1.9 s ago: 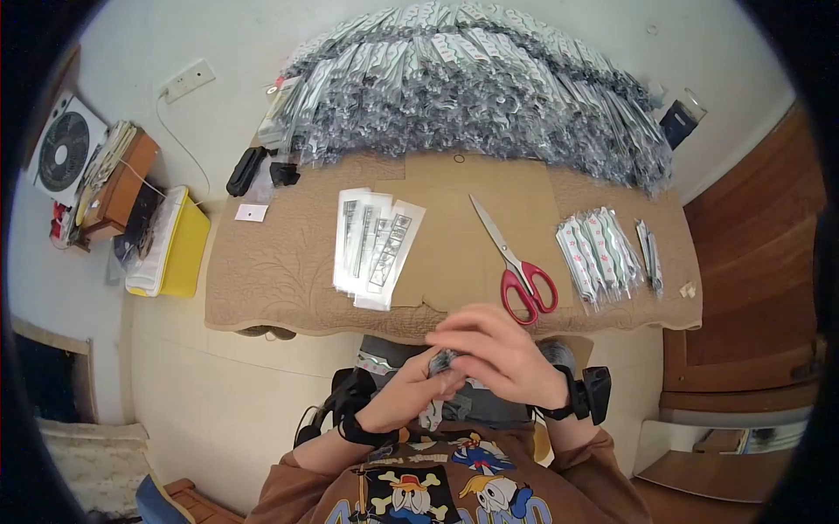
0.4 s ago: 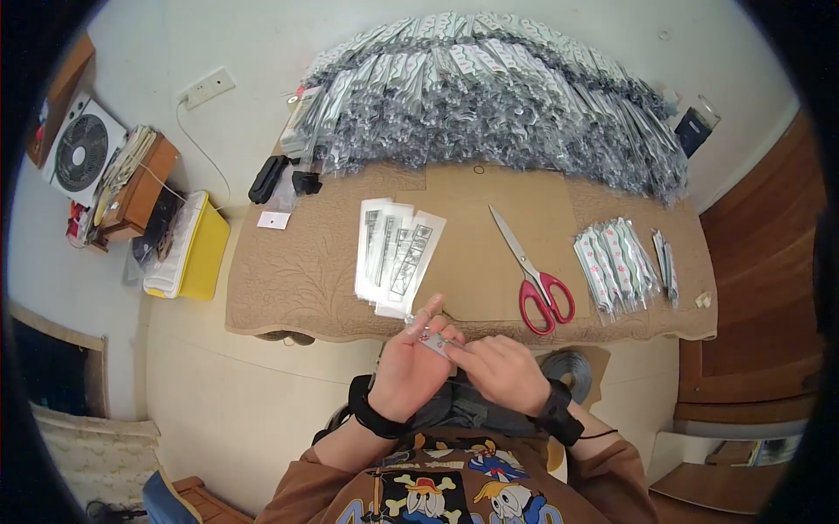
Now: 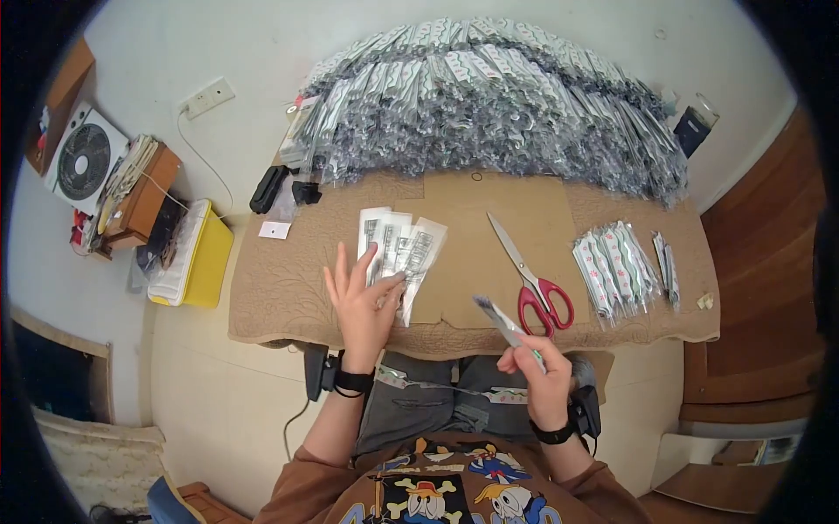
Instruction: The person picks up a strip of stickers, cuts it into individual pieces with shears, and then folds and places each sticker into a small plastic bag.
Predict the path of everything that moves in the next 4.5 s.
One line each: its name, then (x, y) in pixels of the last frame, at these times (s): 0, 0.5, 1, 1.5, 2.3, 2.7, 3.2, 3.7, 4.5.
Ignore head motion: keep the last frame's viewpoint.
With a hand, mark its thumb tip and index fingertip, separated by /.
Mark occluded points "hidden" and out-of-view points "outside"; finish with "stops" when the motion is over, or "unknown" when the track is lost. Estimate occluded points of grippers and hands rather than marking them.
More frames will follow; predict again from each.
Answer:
floral sticker strip: (511, 334) (494, 327) (482, 360) (494, 352) (464, 347) (468, 349) (457, 339) (654, 264) (654, 264)
clear printed plastic bag: (417, 266) (414, 271) (395, 300) (384, 298) (459, 343) (463, 345) (454, 338) (654, 267) (654, 267)
floral sticker strip: (443, 388) (443, 388) (443, 388) (443, 388) (443, 388) (443, 388) (443, 388) (470, 385) (370, 371)
left hand: (394, 286)/(395, 270) (479, 382)/(481, 360) (402, 311)/(419, 307) (398, 309)/(415, 301) (474, 355)/(488, 343) (449, 331)/(478, 323) (439, 316)/(473, 314) (447, 362)/(467, 365) (264, 331)/(278, 304)
right hand: (522, 350)/(513, 338) (522, 334)/(513, 322) (503, 375)/(488, 370) (512, 372)/(499, 359) (503, 359)/(493, 355) (506, 378)/(498, 367) (518, 377)/(515, 362) (676, 323)/(668, 306) (624, 392)/(628, 385)

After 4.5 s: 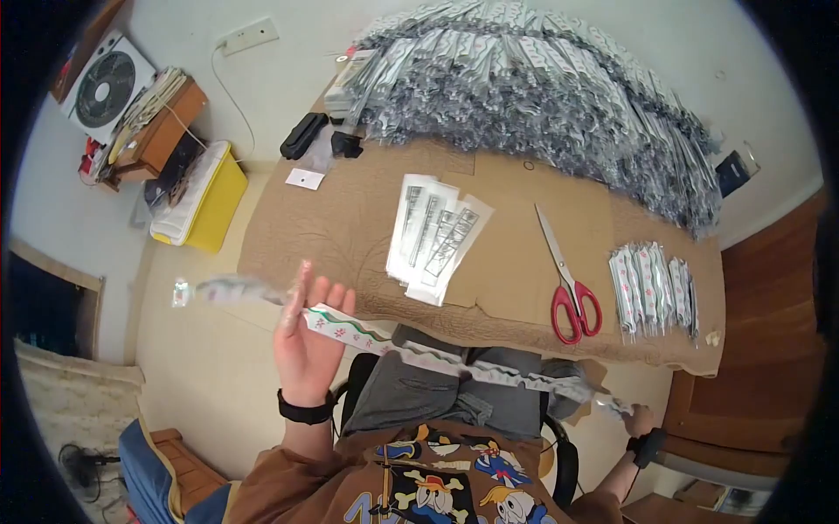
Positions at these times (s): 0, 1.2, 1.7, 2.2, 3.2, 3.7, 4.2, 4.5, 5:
red-handled shears: (565, 278) (565, 278) (565, 278) (565, 278) (565, 278) (567, 278) (446, 407) (446, 390) (454, 384)
floral sticker strip: (387, 346) (438, 359) (471, 355) (470, 337) (407, 326) (152, 300) (362, 313) (390, 346) (406, 336)
left hand: (286, 288)/(305, 259) (420, 317)/(454, 312) (470, 322)/(504, 324) (421, 305)/(466, 293) (394, 296)/(404, 289) (137, 270)/(142, 255) (340, 292)/(350, 263) (390, 327)/(392, 297) (415, 312)/(422, 290)
right hand: (619, 408)/(624, 402) (505, 400)/(496, 387) (493, 371)/(475, 377) (539, 386)/(516, 395) (486, 387)/(470, 379) (586, 317)/(592, 289) (460, 470)/(449, 396) (458, 448)/(440, 387) (452, 422)/(457, 382)

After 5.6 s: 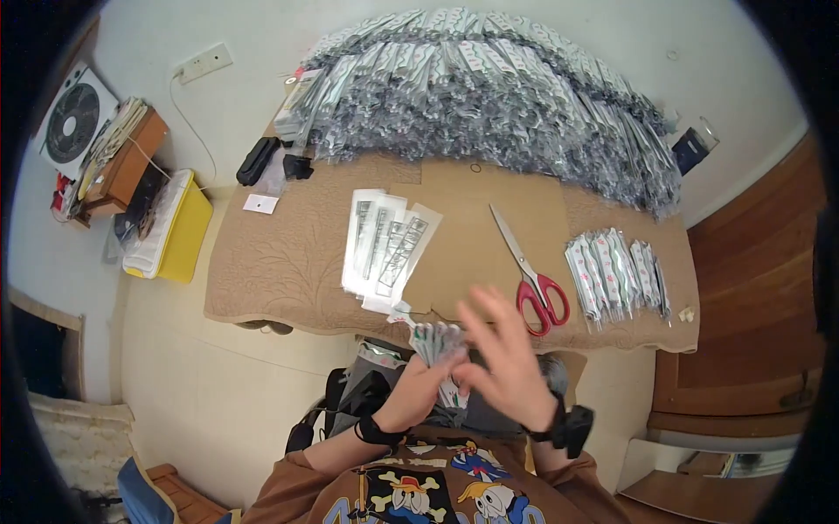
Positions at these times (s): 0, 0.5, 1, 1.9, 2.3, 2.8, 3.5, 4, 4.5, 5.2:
floral sticker strip: (442, 360) (452, 369) (452, 363) (457, 369) (460, 373) (457, 383) (460, 388) (455, 381) (438, 366) (434, 340)
left hand: (458, 353)/(474, 343) (469, 371)/(486, 367) (473, 373)/(482, 377) (471, 379)/(469, 380) (474, 389)/(475, 410) (459, 402)/(488, 423) (479, 417)/(474, 409) (469, 383)/(460, 405) (456, 350)/(470, 367) (413, 312)/(427, 283)
right hand: (471, 358)/(475, 306) (479, 368)/(478, 342) (472, 365)/(479, 340) (473, 379)/(474, 358) (475, 379)/(486, 355) (491, 356)/(492, 328) (485, 371)/(478, 360) (485, 373)/(472, 362) (481, 336)/(475, 320) (459, 358)/(447, 341)

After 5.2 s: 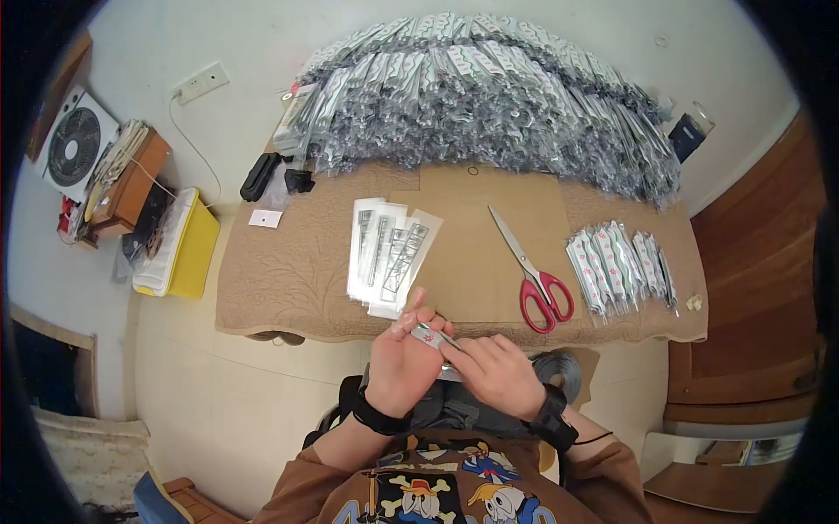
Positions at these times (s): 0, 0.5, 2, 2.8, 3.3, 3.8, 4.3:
floral sticker strip: (438, 342) (516, 324) (472, 347) (464, 345) (472, 344) stops
clear printed plastic bag: (405, 262) (415, 258) (372, 306) (395, 311) (394, 313) (389, 309) (421, 313)
left hand: (415, 315)/(429, 287) (392, 279)/(394, 261) (395, 300)/(413, 288) (413, 305)/(431, 296) stops
right hand: (464, 358)/(450, 342) (525, 341)/(517, 329) (486, 364)/(475, 353) (479, 372)/(474, 353) (483, 370)/(478, 350) (495, 362)/(483, 351) (483, 371)/(484, 352)

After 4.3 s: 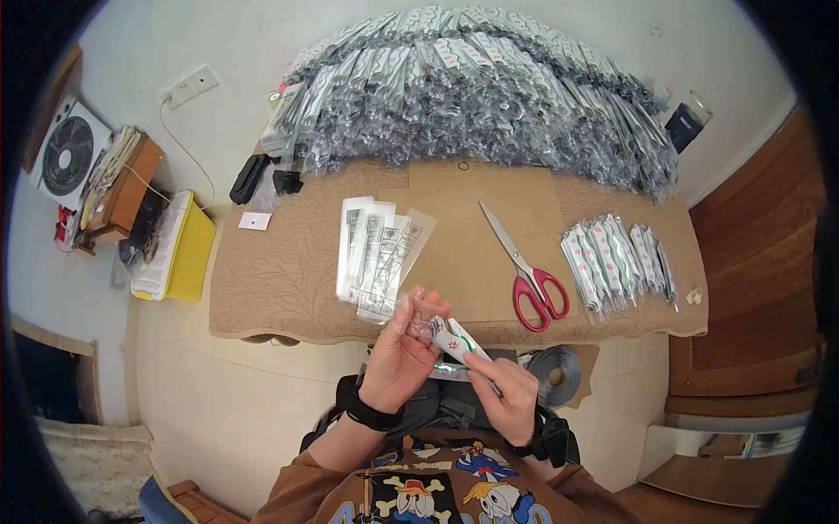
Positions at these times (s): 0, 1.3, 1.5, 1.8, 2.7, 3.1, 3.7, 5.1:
floral sticker strip: (463, 346) (455, 343) (447, 345) (445, 343) (454, 340) (447, 340) (651, 261) (651, 261)
clear printed plastic bag: (409, 314) (404, 309) (401, 309) (378, 304) (450, 339) (444, 337) (651, 263) (651, 263)
floral sticker strip: (448, 372) (448, 372) (448, 372) (448, 372) (448, 372) (448, 372) (452, 366) (345, 374)
left hand: (401, 302)/(418, 291) (440, 335)/(456, 314) (449, 342)/(465, 325) (414, 326)/(433, 313) (452, 340)/(466, 322) (437, 325)/(459, 324) (434, 360)/(450, 363) (267, 327)/(289, 302)
right hand: (475, 372)/(475, 354) (481, 355)/(466, 354) (476, 355)/(471, 363) (477, 354)/(472, 363) (496, 363)/(494, 346) (500, 371)/(495, 359) (663, 312)/(654, 298) (481, 402)/(482, 406)

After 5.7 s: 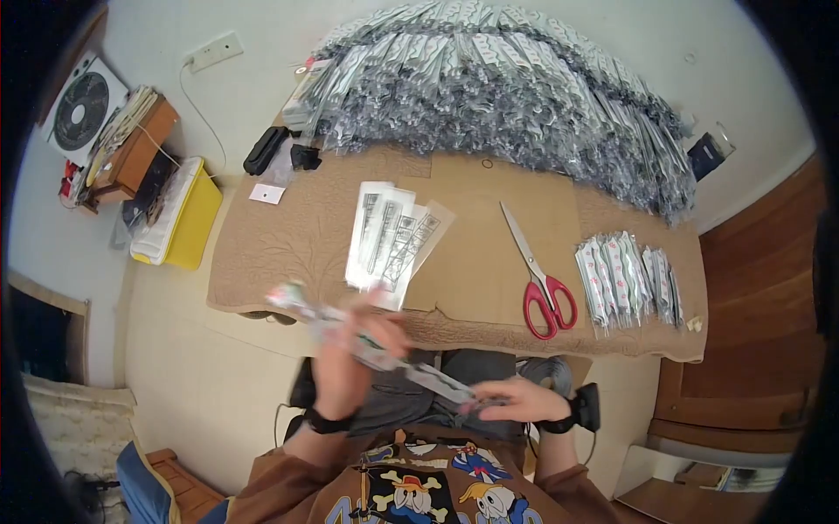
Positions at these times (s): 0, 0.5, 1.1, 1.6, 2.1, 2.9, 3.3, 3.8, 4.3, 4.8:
red-handled shears: (537, 272) (537, 272) (537, 272) (537, 272) (537, 272) (450, 385) (403, 391) (526, 281) stops
floral sticker strip: (383, 354) (429, 361) (435, 349) (400, 348) (238, 297) (296, 328) (339, 350) (401, 355) (452, 382) (430, 366)
left hand: (342, 311)/(382, 288) (405, 320)/(447, 312) (425, 319)/(448, 301) (307, 286)/(366, 263) (166, 269)/(163, 256) (271, 307)/(285, 279) (333, 329)/(349, 304) (423, 338)/(457, 344) (475, 405)/(468, 401) (447, 340)/(474, 329)
right hand: (483, 407)/(474, 407) (455, 376)/(447, 388) (459, 368)/(441, 384) (541, 410)/(527, 423) (497, 391)/(477, 361) (464, 453)/(451, 374) (407, 447)/(403, 392) (546, 312)/(549, 289) (482, 367)/(475, 353) (474, 361)/(470, 348)

